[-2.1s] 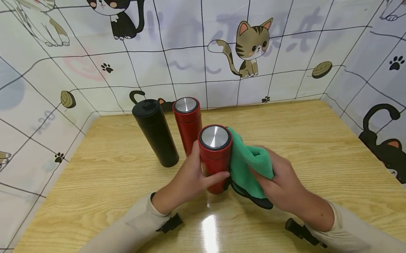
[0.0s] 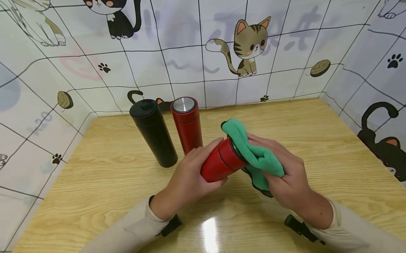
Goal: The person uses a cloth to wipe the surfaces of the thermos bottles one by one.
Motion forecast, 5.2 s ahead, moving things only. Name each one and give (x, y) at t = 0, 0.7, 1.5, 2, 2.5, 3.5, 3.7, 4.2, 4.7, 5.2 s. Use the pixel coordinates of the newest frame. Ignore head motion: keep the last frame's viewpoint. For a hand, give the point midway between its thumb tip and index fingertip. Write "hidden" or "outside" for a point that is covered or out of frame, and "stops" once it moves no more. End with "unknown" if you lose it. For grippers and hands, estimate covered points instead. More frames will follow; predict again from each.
red thermos with silver top: (220, 162) (220, 162) (220, 163) (218, 157) (231, 147) (221, 144) (225, 149) (230, 125) (247, 127) (237, 127)
green cloth with dark trim: (256, 156) (257, 155) (256, 155) (256, 155) (258, 169) (246, 191) (248, 194) (245, 205) (247, 212) (244, 214)
left hand: (227, 159) (228, 160) (227, 159) (224, 156) (235, 145) (228, 139) (231, 140) (238, 119) (253, 121) (243, 119)
right hand: (256, 151) (257, 151) (258, 153) (258, 147) (255, 146) (240, 161) (241, 163) (246, 181) (245, 193) (240, 192)

